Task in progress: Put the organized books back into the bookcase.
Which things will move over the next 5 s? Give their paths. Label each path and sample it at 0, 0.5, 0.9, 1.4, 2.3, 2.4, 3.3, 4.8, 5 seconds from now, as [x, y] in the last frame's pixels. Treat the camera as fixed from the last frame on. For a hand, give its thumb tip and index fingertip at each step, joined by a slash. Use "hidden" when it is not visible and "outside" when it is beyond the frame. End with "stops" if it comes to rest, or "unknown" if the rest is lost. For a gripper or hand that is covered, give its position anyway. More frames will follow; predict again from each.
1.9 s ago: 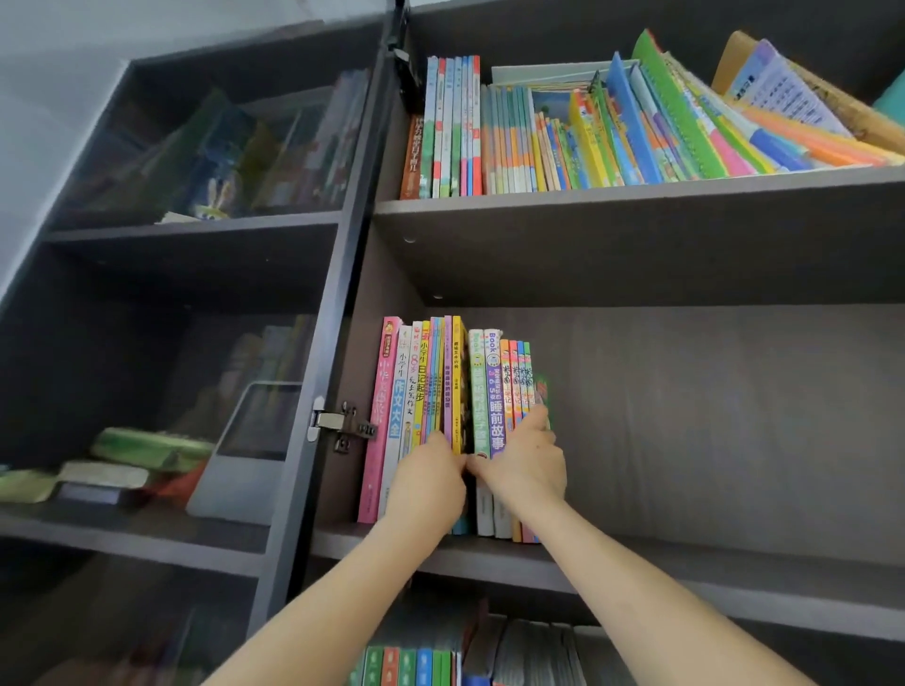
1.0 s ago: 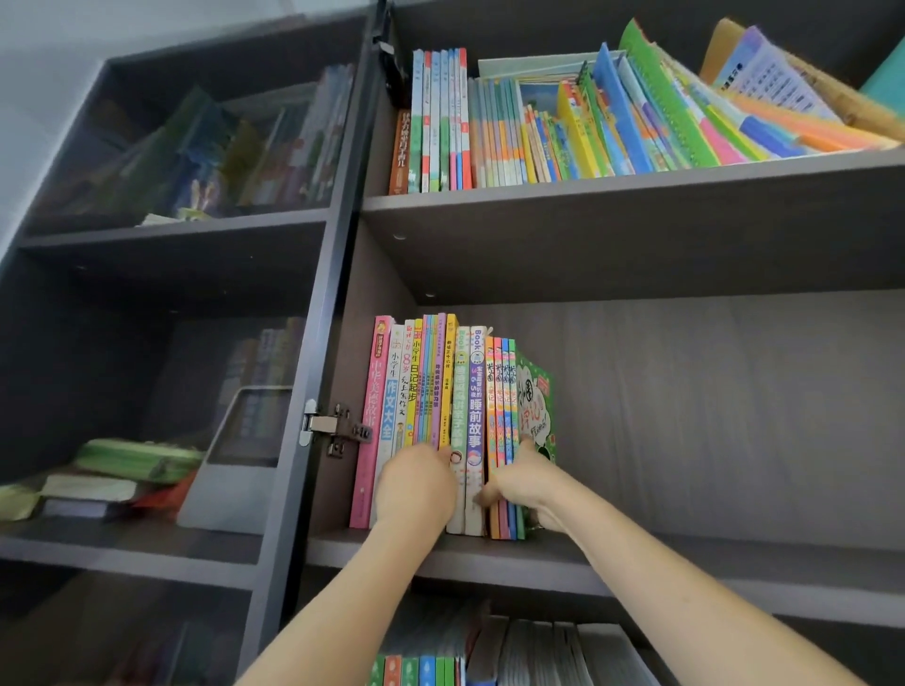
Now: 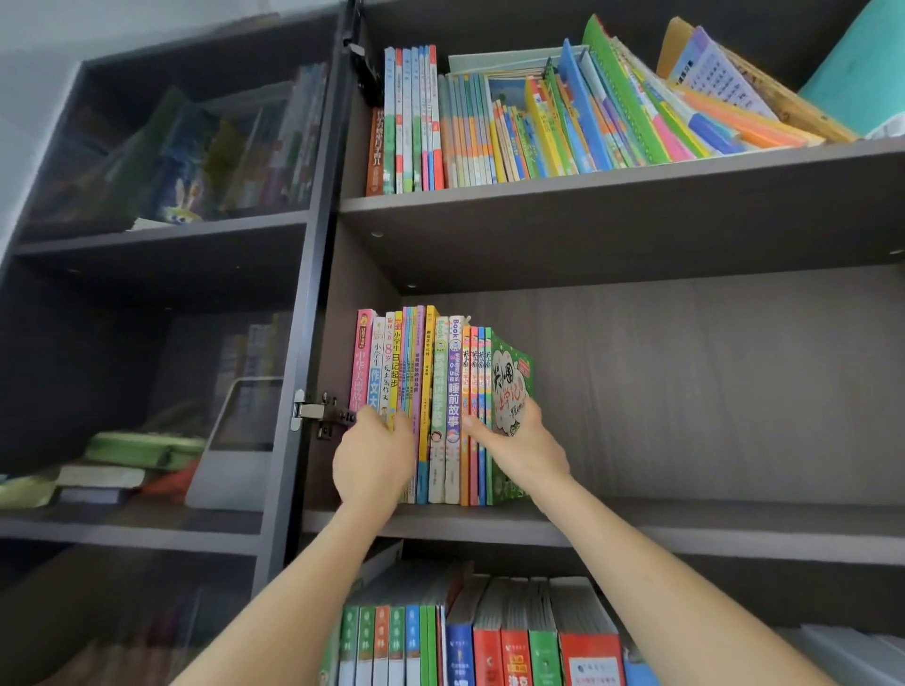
left hand: [397, 405]/[387, 425] [395, 408]/[382, 423] outside unknown
right hand: [461, 410]/[515, 393] [559, 416]/[554, 425] outside unknown

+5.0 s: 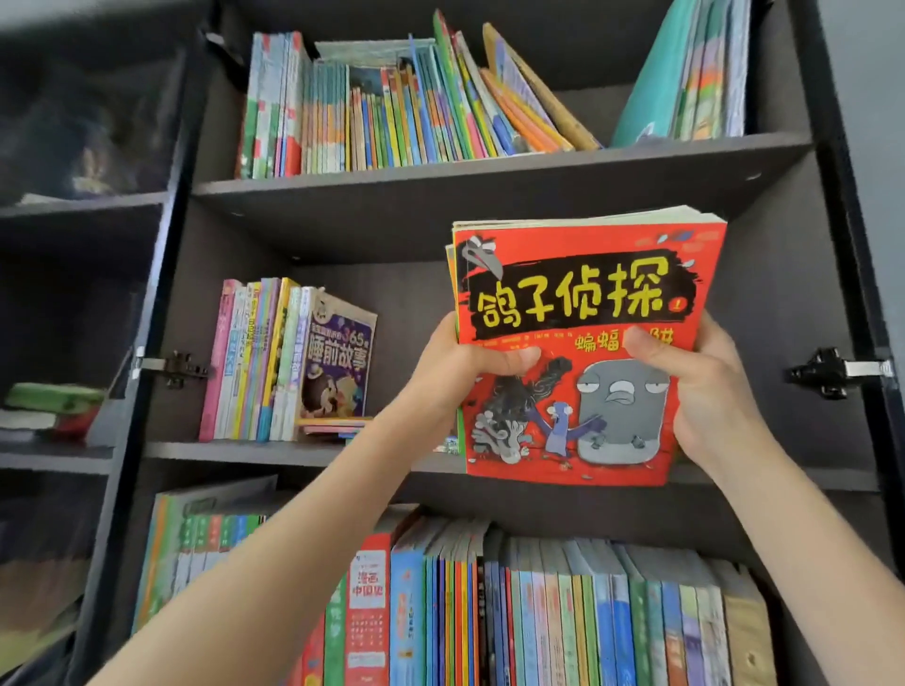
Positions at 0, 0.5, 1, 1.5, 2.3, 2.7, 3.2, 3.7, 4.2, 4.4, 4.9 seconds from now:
set of thin colorful books with green cartoon cover: [342, 427] [342, 427] [342, 427] [444, 416] [369, 341] [350, 367] [347, 364] [336, 371] [303, 346] stops
set of yellow-spined books with red cover: [580, 351] [582, 357] [597, 365] [605, 365] [588, 370] [518, 370] [517, 370] [496, 366] [448, 365] [416, 362] [362, 367]
left hand: [542, 358]/[519, 324] [570, 347]/[541, 327] [462, 409]/[463, 388] [439, 444]/[455, 398] [362, 321]/[344, 329] [360, 347]/[328, 326] [353, 356]/[325, 329] [297, 365]/[331, 337] [424, 346]/[409, 343] [409, 341]/[373, 346] [356, 356]/[344, 323]
right hand: [630, 331]/[629, 298] [612, 327]/[608, 324] [612, 332]/[611, 335] [613, 335]/[615, 335] [593, 341]/[602, 336] [528, 344]/[538, 338] [525, 339]/[537, 333] [505, 340]/[514, 330] [471, 335]/[470, 335] [436, 348]/[448, 338] [336, 414]/[388, 358]

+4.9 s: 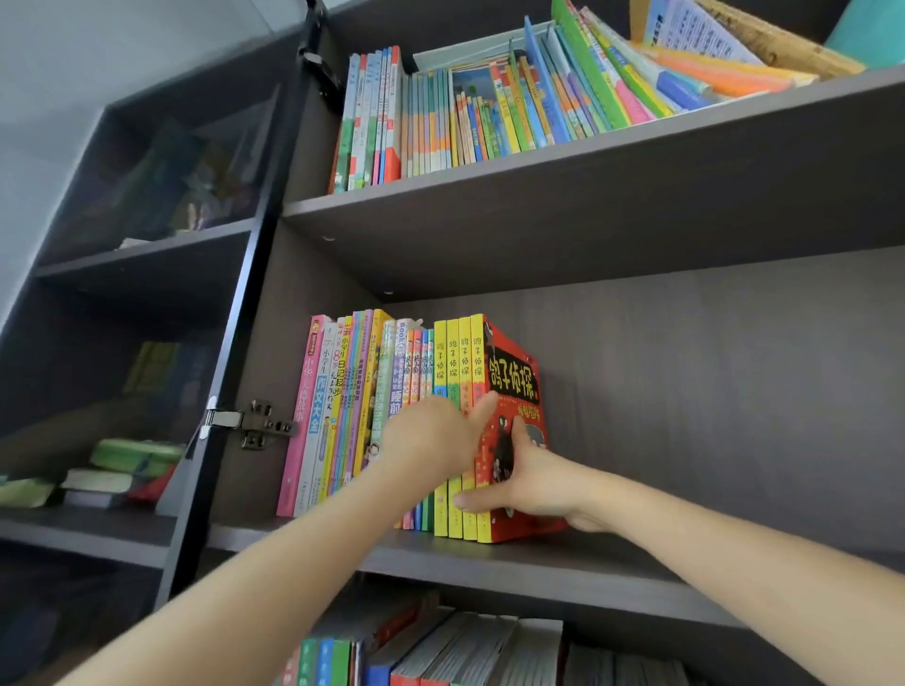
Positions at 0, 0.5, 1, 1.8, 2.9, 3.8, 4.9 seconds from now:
set of yellow-spined books with red cover: [485, 429] [484, 430] [480, 432] [475, 406] stops
left hand: [473, 413]/[453, 368] [426, 491]/[450, 424] [446, 443]/[436, 469] [344, 474]/[318, 531] unknown
right hand: [452, 499]/[511, 416] [454, 499]/[515, 413] [449, 493]/[505, 414] [483, 438]/[493, 405] unknown

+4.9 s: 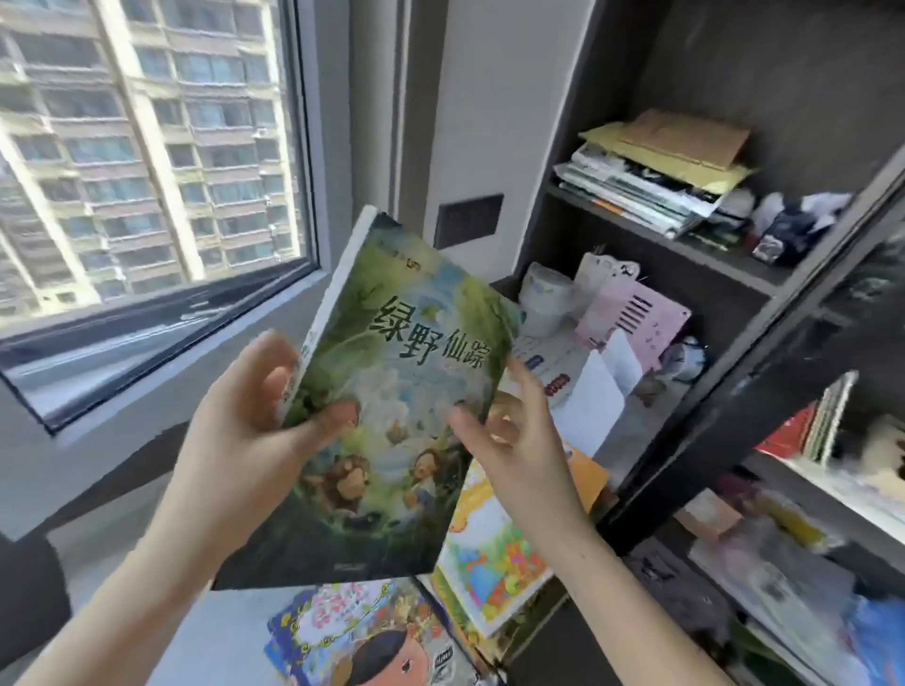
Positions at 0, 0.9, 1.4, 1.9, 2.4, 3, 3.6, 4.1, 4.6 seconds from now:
green illustrated book with white spine: [382, 410] hidden hidden outside outside outside hidden hidden hidden

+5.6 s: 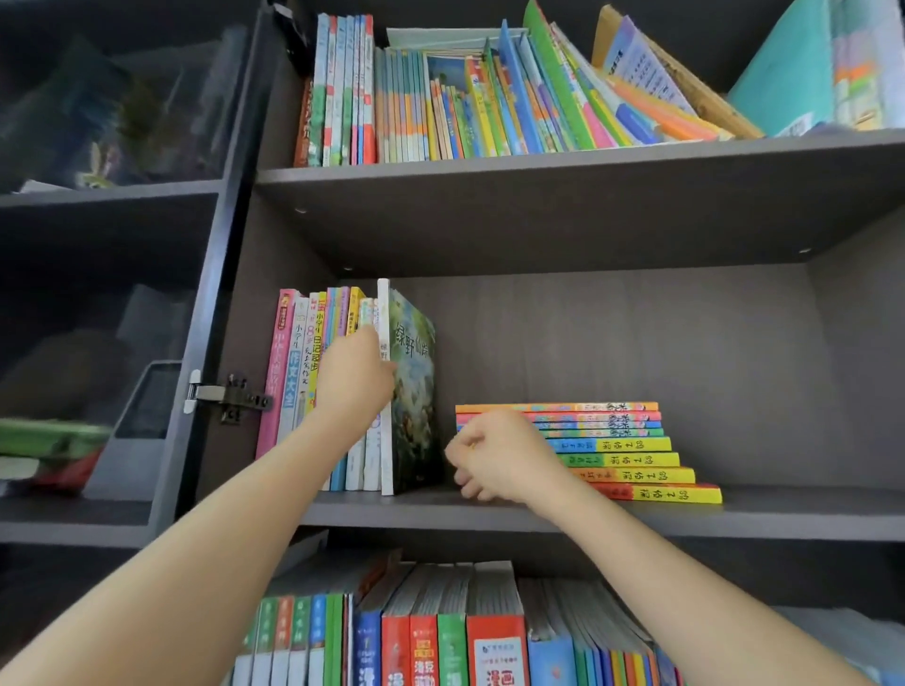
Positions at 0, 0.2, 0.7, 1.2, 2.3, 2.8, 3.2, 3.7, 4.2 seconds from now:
set of thin colorful books with green cartoon cover: [566, 419] [566, 419] [595, 419] [578, 421] [534, 424] [566, 423] [630, 411] [642, 400] [464, 339]
set of yellow-spined books with red cover: [622, 470] [622, 470] [614, 469] [608, 469] [554, 472] [568, 470] [627, 471] [656, 453] [515, 393]
green illustrated book with white spine: [403, 389] [405, 366] [407, 375] stops
left hand: [388, 357]/[378, 349] [453, 368]/[435, 346] [582, 476]/[554, 396] [608, 486]/[569, 399] [487, 373]/[460, 420] [494, 412]/[491, 438] [517, 356]/[485, 417] [630, 475]/[596, 356] [523, 373]/[440, 342]
right hand: [454, 446]/[444, 466] [630, 421]/[645, 422] [663, 473]/[664, 429] [667, 464]/[665, 472] [643, 511]/[616, 483] [637, 510]/[626, 490] [714, 517]/[749, 497] [693, 435]/[682, 449] [485, 373]/[535, 316]

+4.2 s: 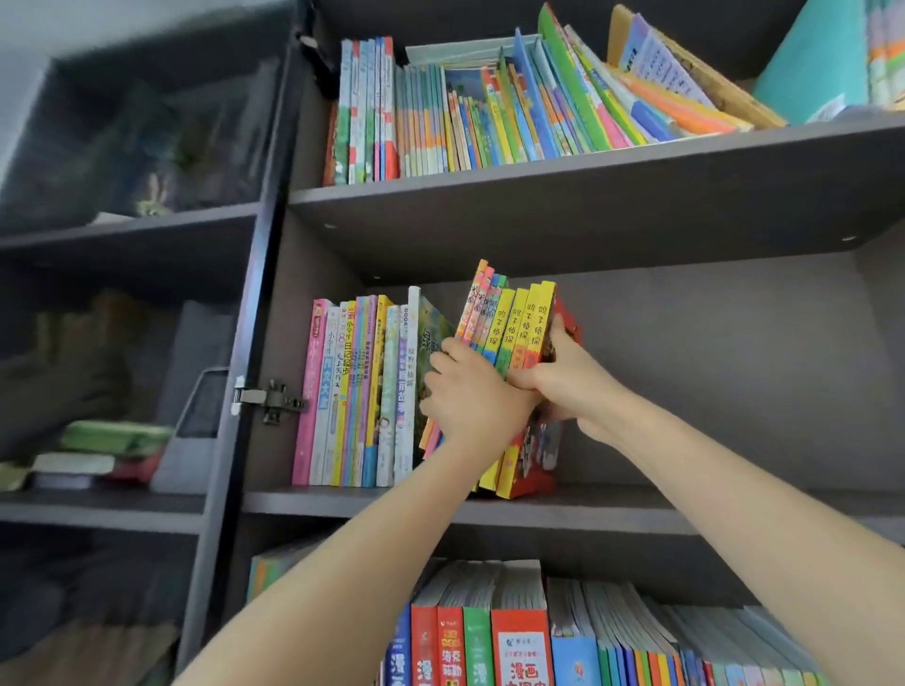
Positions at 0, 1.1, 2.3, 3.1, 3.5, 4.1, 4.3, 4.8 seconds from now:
set of thin colorful books with green cartoon cover: [470, 339] [425, 369] [426, 378] [430, 398] [430, 398] hidden hidden hidden
set of yellow-spined books with red cover: [520, 389] [477, 399] [478, 400] [482, 399] [482, 394] hidden hidden hidden
left hand: [532, 370]/[452, 342] [453, 392]/[395, 369] [454, 426]/[418, 420] [405, 426]/[384, 426] [370, 430]/[347, 420] unknown
right hand: [495, 371]/[545, 314] [467, 428]/[497, 364] [470, 405]/[474, 376] [468, 393]/[508, 354] [473, 382]/[477, 371] unknown

